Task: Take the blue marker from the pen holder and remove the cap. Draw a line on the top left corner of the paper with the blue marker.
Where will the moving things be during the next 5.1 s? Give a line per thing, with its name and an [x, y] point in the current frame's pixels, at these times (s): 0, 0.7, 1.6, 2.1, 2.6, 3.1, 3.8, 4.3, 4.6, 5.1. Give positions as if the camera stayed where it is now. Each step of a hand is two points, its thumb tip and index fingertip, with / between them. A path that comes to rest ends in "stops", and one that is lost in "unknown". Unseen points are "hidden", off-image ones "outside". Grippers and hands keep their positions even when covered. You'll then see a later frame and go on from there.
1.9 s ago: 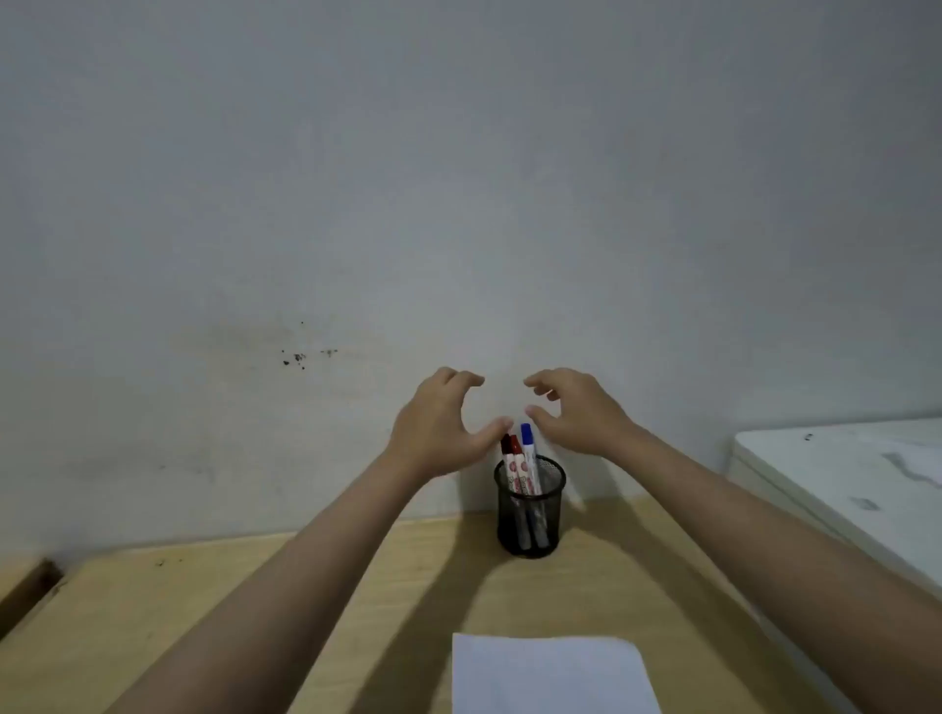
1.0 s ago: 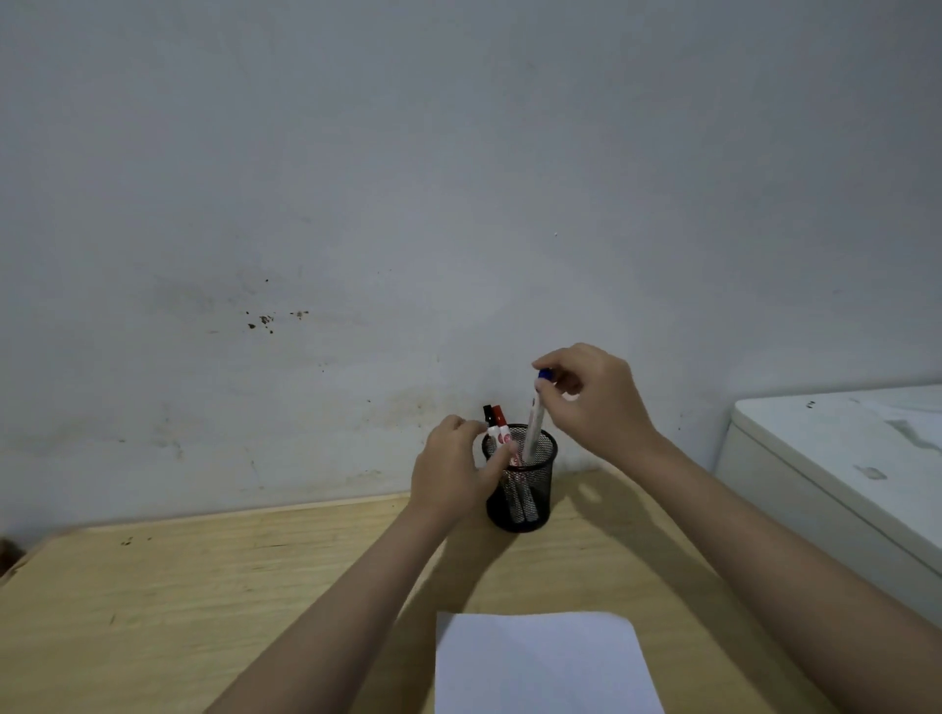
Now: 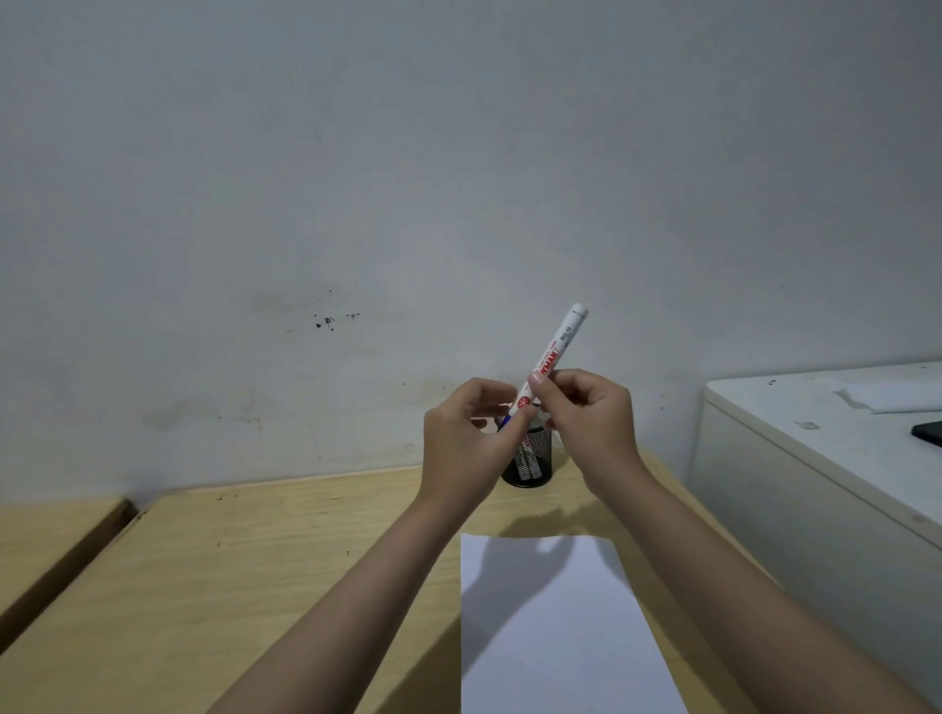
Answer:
blue marker: [545, 364] [554, 373] [576, 434] [559, 477] [507, 526] [503, 529] [499, 535] [502, 536] [516, 527] [532, 522]
blue marker cap: [505, 421] [519, 430] [441, 503] stops
left hand: [532, 408]/[520, 397] [518, 436]/[527, 436] [442, 507]/[444, 500] [484, 563]/[476, 523] [476, 628]/[458, 570] [468, 686]/[453, 564] [468, 690]/[451, 566] [467, 688]/[452, 566] [465, 691]/[452, 571] [441, 514]/[452, 499]
right hand: [534, 375]/[530, 385] [529, 393]/[523, 408] [550, 453]/[548, 458] [515, 478]/[524, 481] [468, 529]/[474, 528] [467, 536]/[476, 536] [462, 542]/[471, 546] [467, 551]/[474, 551] [480, 529]/[486, 530] [495, 514]/[502, 514]

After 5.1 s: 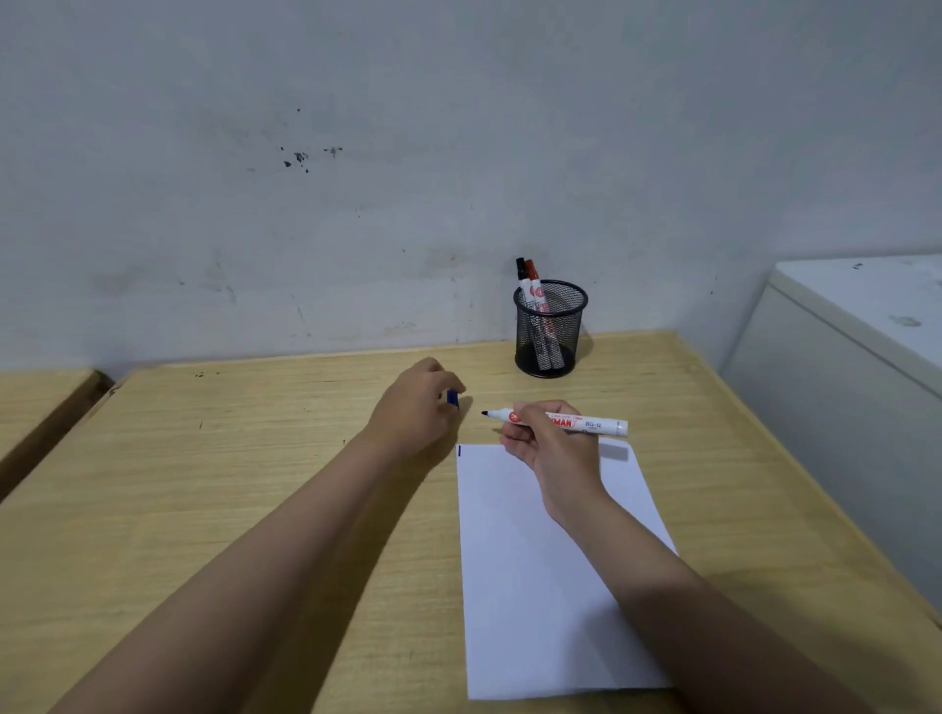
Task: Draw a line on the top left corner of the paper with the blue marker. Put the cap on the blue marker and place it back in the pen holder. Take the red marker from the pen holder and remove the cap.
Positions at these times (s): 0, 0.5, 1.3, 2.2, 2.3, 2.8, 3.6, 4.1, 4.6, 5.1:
blue marker: [556, 421] [557, 403] [531, 341] [568, 289] [562, 304] [558, 305] stops
blue marker cap: [452, 397] [466, 390] [490, 333] [569, 241] [560, 259] [542, 263] stops
red marker: [545, 312] [545, 312] [545, 312] [545, 312] [545, 312] [545, 307] [513, 233] [552, 242] [555, 266] [561, 285]
red marker cap: [531, 269] [531, 269] [531, 269] [531, 269] [531, 269] [540, 266] [553, 293] [505, 311] [505, 339] [500, 343]
left hand: [448, 403]/[461, 388] [462, 398]/[461, 386] [494, 330]/[494, 310] [548, 295]/[521, 300] [546, 299]/[519, 301] [551, 302]/[526, 306] [533, 249]/[511, 247] [539, 289]/[528, 279] [525, 351]/[515, 341] [503, 353]/[502, 349]
right hand: [512, 409]/[520, 409] [511, 388]/[515, 391] [521, 342]/[538, 343] [571, 263]/[565, 236] [566, 280]/[557, 252] [546, 275]/[537, 259] [561, 306]/[564, 308] [545, 246]/[543, 264] [552, 264]/[544, 286] [528, 290]/[522, 309]

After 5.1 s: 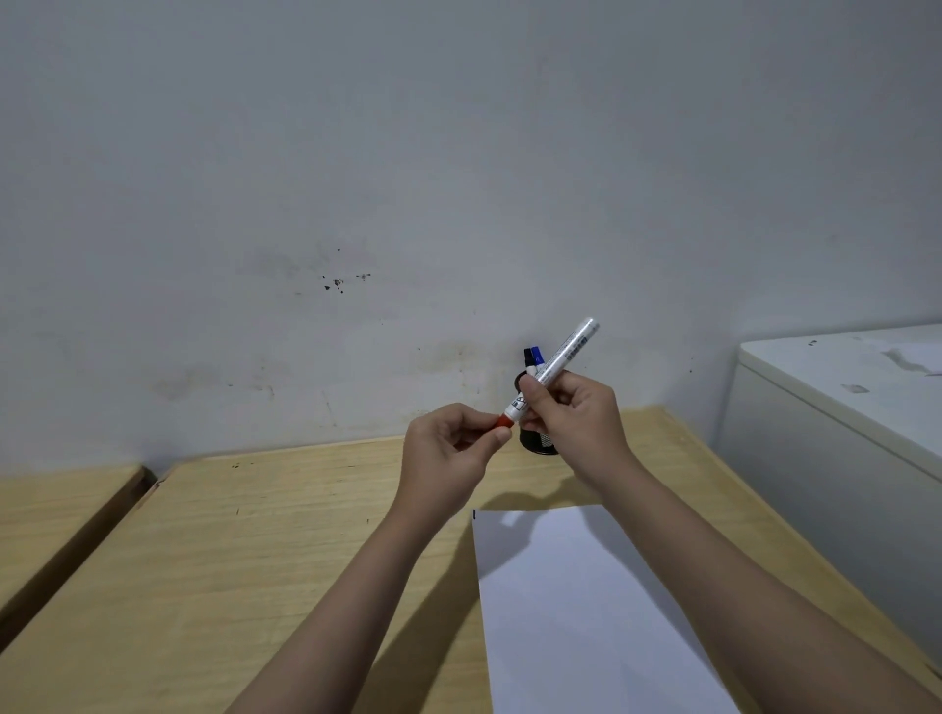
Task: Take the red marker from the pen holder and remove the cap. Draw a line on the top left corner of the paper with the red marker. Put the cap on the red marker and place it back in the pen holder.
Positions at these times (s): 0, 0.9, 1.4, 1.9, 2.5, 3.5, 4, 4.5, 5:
red marker: [549, 374] [584, 417] [538, 478] [525, 496] [524, 497] [563, 477] [561, 458] [535, 425] [547, 372]
red marker cap: [503, 423] [471, 478] [472, 482] [472, 482] [472, 482] [467, 473] [497, 471] [484, 435] [527, 363]
left hand: [506, 431]/[505, 427] [474, 490]/[471, 464] [492, 541]/[478, 519] [489, 540]/[475, 516] [488, 539]/[473, 520] [482, 477]/[483, 468] [497, 475]/[500, 462] [481, 437]/[480, 428] [520, 359]/[512, 355]
right hand: [523, 379]/[520, 394] [541, 424]/[556, 431] [492, 473]/[514, 483] [488, 493]/[510, 503] [489, 501]/[509, 507] [525, 458]/[543, 472] [516, 441]/[542, 458] [529, 404]/[533, 440] [543, 377]/[544, 350]

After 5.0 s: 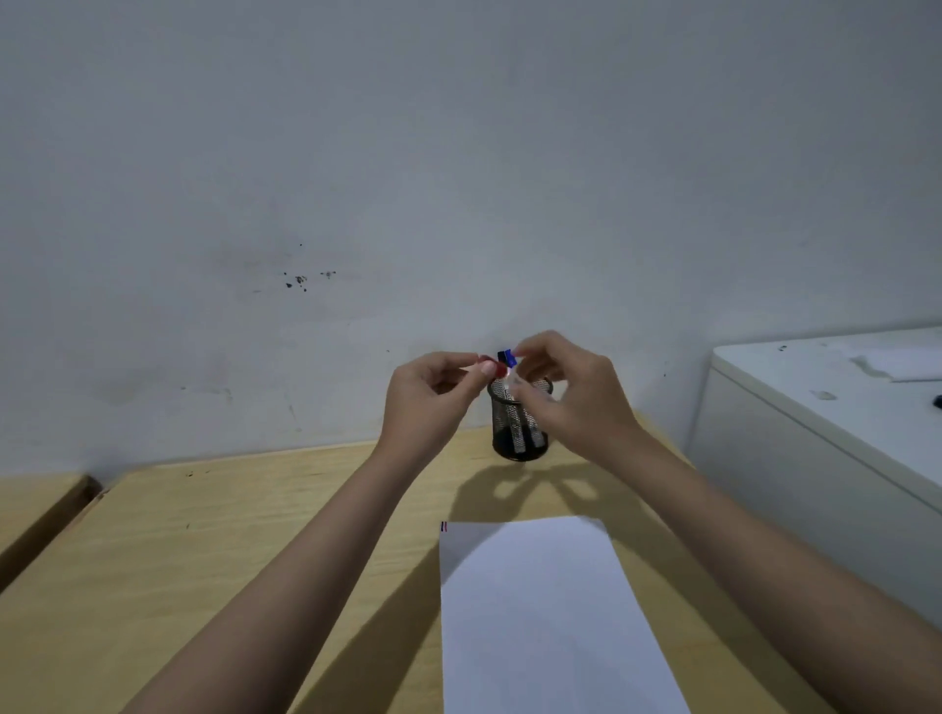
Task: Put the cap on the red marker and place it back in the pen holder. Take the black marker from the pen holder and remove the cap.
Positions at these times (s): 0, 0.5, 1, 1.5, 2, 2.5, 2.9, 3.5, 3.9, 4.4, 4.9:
red marker: [515, 380] [541, 346] [529, 390] [524, 396] stops
red marker cap: [497, 368] [542, 307] [527, 356] [522, 357] stops
black marker: [512, 409] [512, 409] [512, 409] [510, 389] [521, 364] [501, 374] [523, 396] [539, 384] [573, 373] [558, 409] [532, 461]
black marker cap: [502, 358] [502, 358] [502, 358] [508, 353] [549, 365] [518, 435] [488, 465] [494, 442] [485, 444] [442, 484] [435, 493]
left hand: [490, 364]/[482, 360] [521, 380]/[494, 378] [519, 389]/[493, 380] [520, 391]/[491, 382] [514, 367]/[507, 357] [510, 387]/[498, 370] [513, 413]/[505, 392] [508, 454]/[495, 444] [483, 455]/[490, 457] [439, 489]/[441, 486] [454, 535]/[438, 510]
right hand: [514, 384]/[515, 354] [548, 327]/[544, 302] [525, 368]/[525, 342] [502, 357]/[507, 354] [555, 369]/[562, 373] [543, 438]/[557, 444] [511, 388]/[518, 391] [516, 391]/[516, 395] [546, 378]/[537, 386] [535, 417]/[535, 425] [495, 463]/[501, 462]

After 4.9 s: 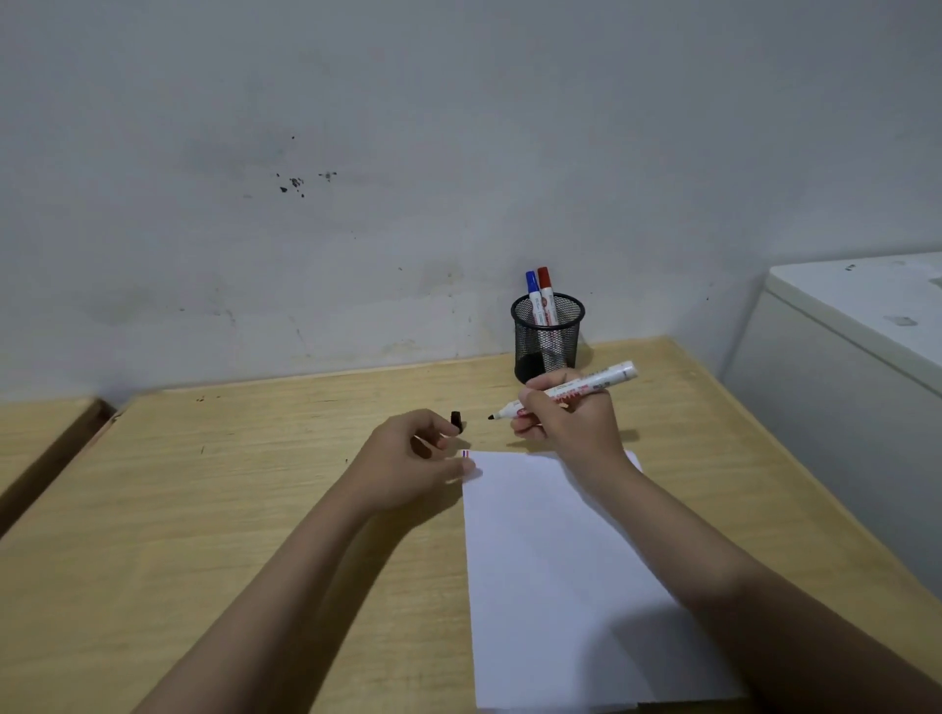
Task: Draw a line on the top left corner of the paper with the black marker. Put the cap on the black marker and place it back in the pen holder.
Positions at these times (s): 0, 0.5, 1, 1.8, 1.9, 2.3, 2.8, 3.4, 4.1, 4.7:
black marker: [564, 392] [530, 434] [525, 438] [546, 430] [552, 429] [555, 422] [579, 393] [558, 377] [533, 362] [587, 251]
black marker cap: [456, 421] [456, 421] [456, 421] [456, 421] [456, 421] [450, 416] [485, 409] [479, 396] [493, 355] [605, 196]
left hand: [476, 466]/[459, 440] [476, 499]/[466, 456] [474, 499]/[465, 456] [474, 498]/[463, 460] [468, 471]/[452, 446] [461, 418]/[466, 415] [475, 417]/[479, 407] [469, 403]/[473, 392] [484, 345]/[481, 342] [524, 307]/[508, 303]
right hand: [521, 393]/[529, 392] [490, 445]/[494, 445] [486, 450]/[493, 450] [506, 434]/[509, 436] [511, 429]/[514, 430] [515, 421]/[522, 422] [526, 389]/[534, 394] [501, 382]/[502, 381] [511, 365]/[512, 330] [593, 229]/[605, 177]

